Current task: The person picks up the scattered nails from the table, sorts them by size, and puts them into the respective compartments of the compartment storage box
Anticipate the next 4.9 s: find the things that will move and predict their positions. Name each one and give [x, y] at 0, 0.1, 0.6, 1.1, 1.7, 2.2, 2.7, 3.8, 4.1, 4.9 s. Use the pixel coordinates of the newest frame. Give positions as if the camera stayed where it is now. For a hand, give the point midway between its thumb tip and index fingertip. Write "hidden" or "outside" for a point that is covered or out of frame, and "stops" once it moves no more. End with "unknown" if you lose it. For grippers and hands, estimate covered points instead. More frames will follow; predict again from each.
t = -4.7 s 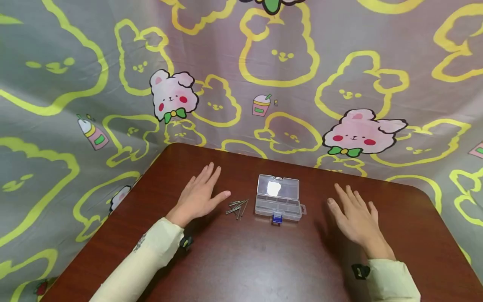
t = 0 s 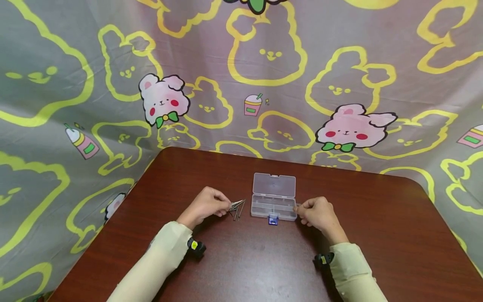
silver metal nail: [237, 204] [239, 203] [244, 201] [249, 201] [255, 205] [259, 207] [262, 211] stops
left hand: [230, 207] [231, 207] [237, 205] [242, 205] [248, 206] [253, 208] [256, 208] [242, 203] [238, 204] [230, 208]

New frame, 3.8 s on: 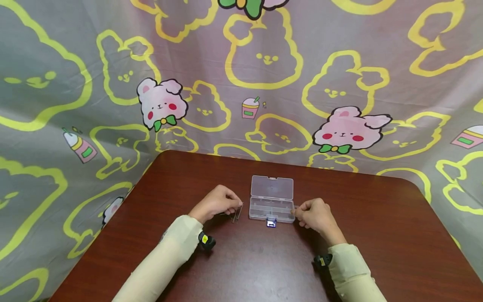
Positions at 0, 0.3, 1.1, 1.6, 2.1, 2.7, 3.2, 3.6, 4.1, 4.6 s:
silver metal nail: hidden hidden hidden hidden [231, 212] [231, 212] [232, 211] [233, 208] [237, 207] [242, 208]
left hand: [240, 206] [236, 206] [228, 210] [226, 214] [223, 217] [223, 217] [223, 216] [223, 213] [230, 210] [235, 210]

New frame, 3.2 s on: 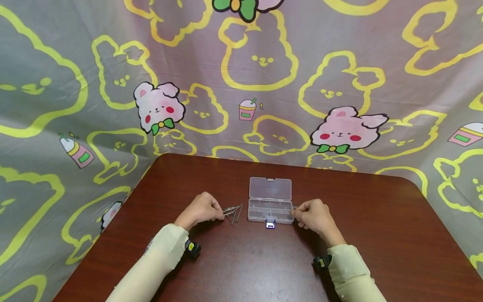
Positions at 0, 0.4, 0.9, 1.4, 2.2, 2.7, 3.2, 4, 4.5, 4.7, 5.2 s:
silver metal nail: [230, 213] [232, 210] [235, 209] [240, 209] [242, 208] [248, 209] [253, 211] [258, 213] [259, 215] stops
left hand: [222, 218] [222, 215] [229, 212] [234, 212] [235, 211] [241, 212] [247, 212] [250, 214] [253, 215] [254, 215] [246, 211]

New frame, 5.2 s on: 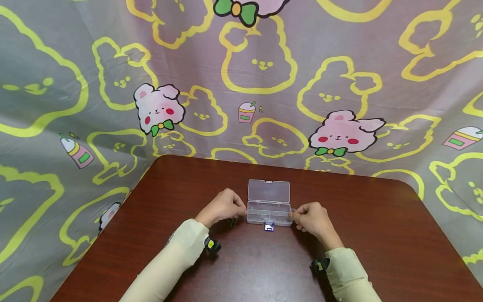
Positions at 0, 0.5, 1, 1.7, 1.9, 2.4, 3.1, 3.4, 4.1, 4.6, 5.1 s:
silver metal nail: hidden hidden [233, 220] [232, 219] [234, 219] [237, 219] [240, 212] [243, 210] [250, 211] [252, 213] [256, 217]
left hand: [245, 213] [235, 215] [230, 219] [231, 227] [232, 227] [230, 226] [232, 218] [237, 217] [242, 214] [244, 215] [247, 216]

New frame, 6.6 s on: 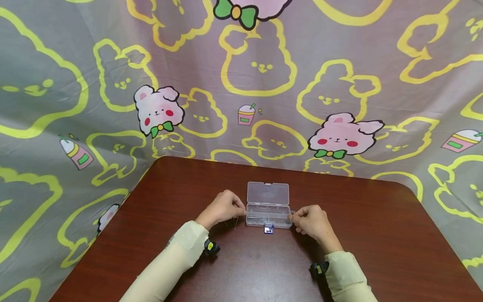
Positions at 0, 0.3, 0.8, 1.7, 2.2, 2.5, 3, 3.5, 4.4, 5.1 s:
silver metal nail: hidden hidden hidden [234, 211] [235, 210] [234, 208] [234, 207] [238, 204] [253, 205] [258, 205]
left hand: [245, 214] [239, 214] [233, 215] [229, 220] [226, 217] [226, 214] [224, 209] [227, 204] [242, 206] [248, 206]

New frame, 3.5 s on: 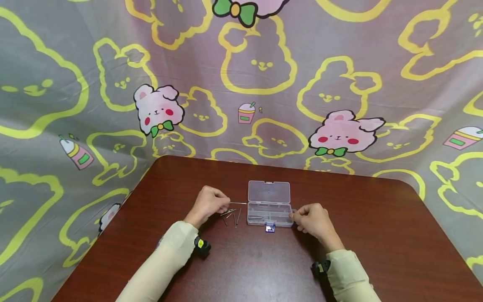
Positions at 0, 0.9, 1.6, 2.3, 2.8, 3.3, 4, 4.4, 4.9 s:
silver metal nail: [239, 203] [254, 204] [259, 204] [262, 208] stops
left hand: [228, 203] [243, 205] [249, 205] [252, 209] [250, 207] [242, 205] [232, 208] [227, 211] [225, 215]

